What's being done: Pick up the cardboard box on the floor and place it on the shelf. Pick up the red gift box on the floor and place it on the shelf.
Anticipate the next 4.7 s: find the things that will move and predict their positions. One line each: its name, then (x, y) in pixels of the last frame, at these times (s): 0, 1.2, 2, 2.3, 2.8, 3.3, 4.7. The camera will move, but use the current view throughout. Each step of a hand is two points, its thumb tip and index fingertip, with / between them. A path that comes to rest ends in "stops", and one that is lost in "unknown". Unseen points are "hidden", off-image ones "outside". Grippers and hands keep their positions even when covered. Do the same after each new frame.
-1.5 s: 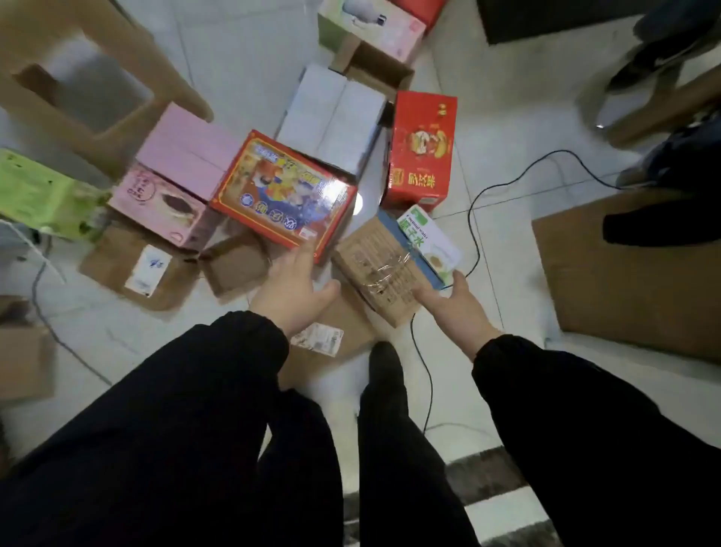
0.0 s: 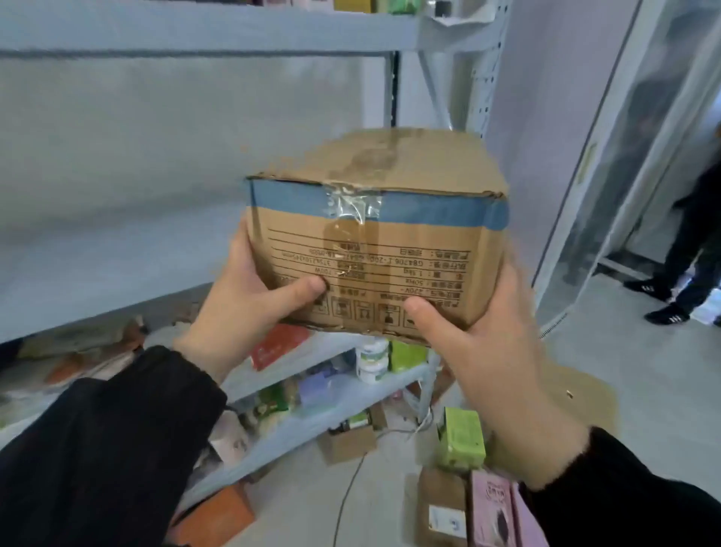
brown cardboard box with blue stripe: (377, 235) (316, 168) (348, 150) stops
left hand: (325, 283)/(289, 224) (288, 183)/(249, 145) (315, 174)/(296, 179) (314, 186)/(288, 186) (385, 222)/(372, 208) (463, 366)/(461, 350) outside
right hand: (410, 302)/(483, 226) (363, 161)/(377, 162) (384, 169)/(400, 159) (381, 175)/(397, 164) (399, 215)/(404, 209) (569, 442)/(602, 441) outside

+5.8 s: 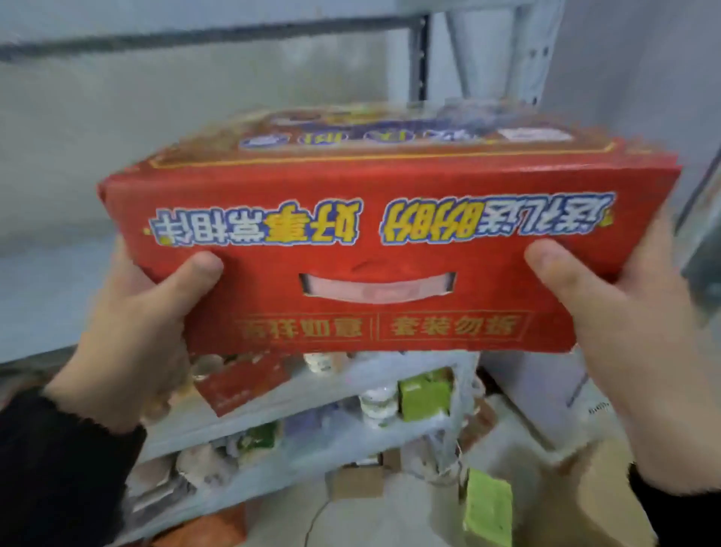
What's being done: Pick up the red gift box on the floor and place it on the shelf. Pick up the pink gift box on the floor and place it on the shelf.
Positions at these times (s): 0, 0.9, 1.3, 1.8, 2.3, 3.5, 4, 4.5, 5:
red gift box with cartoon print: (383, 231) (180, 177) (197, 164) stops
pink peach drink gift box: outside outside outside outside outside outside outside (600, 540) (487, 360)
left hand: (218, 260)/(206, 214) (134, 219)/(120, 220) (157, 208)/(149, 213) (156, 238)/(122, 238) (418, 323)/(400, 284) outside outside (598, 543)/(532, 495) (518, 417)/(411, 361)
right hand: (549, 261)/(592, 212) (250, 200)/(277, 209) (269, 201)/(301, 203) (259, 230)/(284, 217) (523, 420)/(540, 384) outside outside (653, 546)/(649, 509) (593, 396)/(568, 289)

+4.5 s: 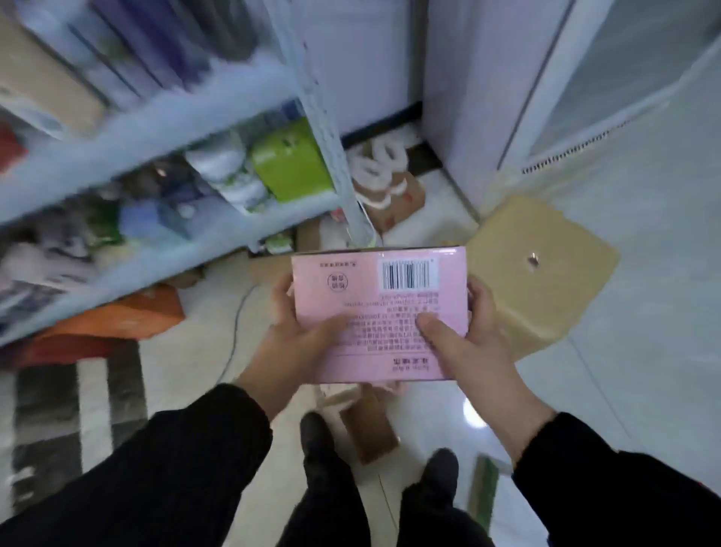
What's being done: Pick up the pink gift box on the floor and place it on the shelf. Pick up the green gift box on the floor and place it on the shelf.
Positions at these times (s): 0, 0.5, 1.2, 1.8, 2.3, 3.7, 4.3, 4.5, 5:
pink peach drink gift box: (380, 315) hidden outside outside outside hidden hidden hidden hidden

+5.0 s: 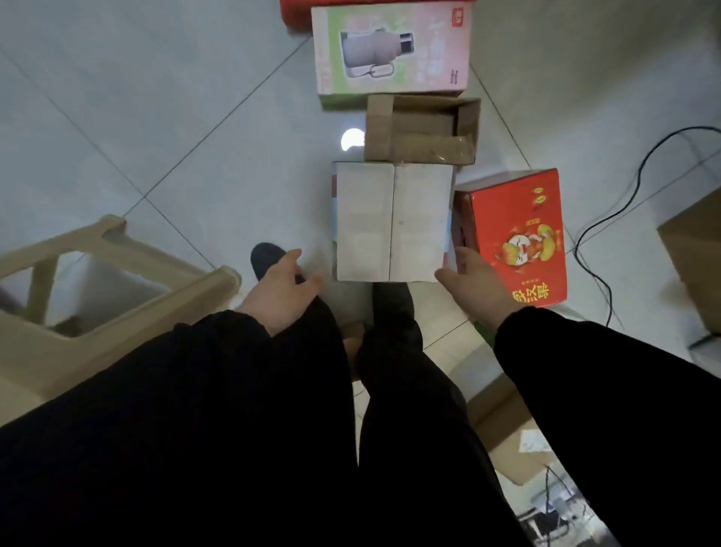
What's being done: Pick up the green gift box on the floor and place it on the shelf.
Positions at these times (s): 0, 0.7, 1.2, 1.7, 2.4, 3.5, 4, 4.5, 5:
green and white kiwi gift box: (392, 222) (353, 238) hidden hidden hidden hidden hidden hidden hidden
left hand: (320, 275)/(298, 250) (270, 232)/(276, 213) unknown
right hand: (437, 269)/(455, 248) (424, 199)/(436, 201) unknown

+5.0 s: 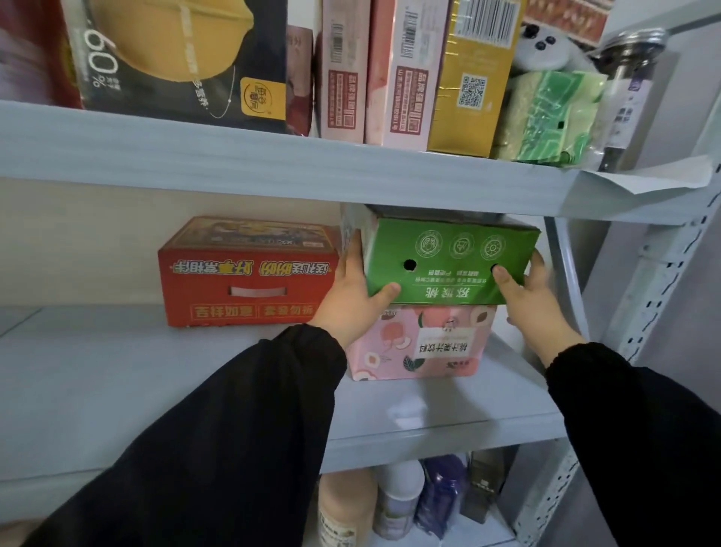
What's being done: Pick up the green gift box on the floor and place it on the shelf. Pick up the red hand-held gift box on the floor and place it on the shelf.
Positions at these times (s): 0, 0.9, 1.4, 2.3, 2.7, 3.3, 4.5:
left hand: (398, 283)/(353, 230) (437, 382)/(423, 342) outside unknown
right hand: (495, 266)/(521, 243) (527, 404)/(545, 354) outside unknown

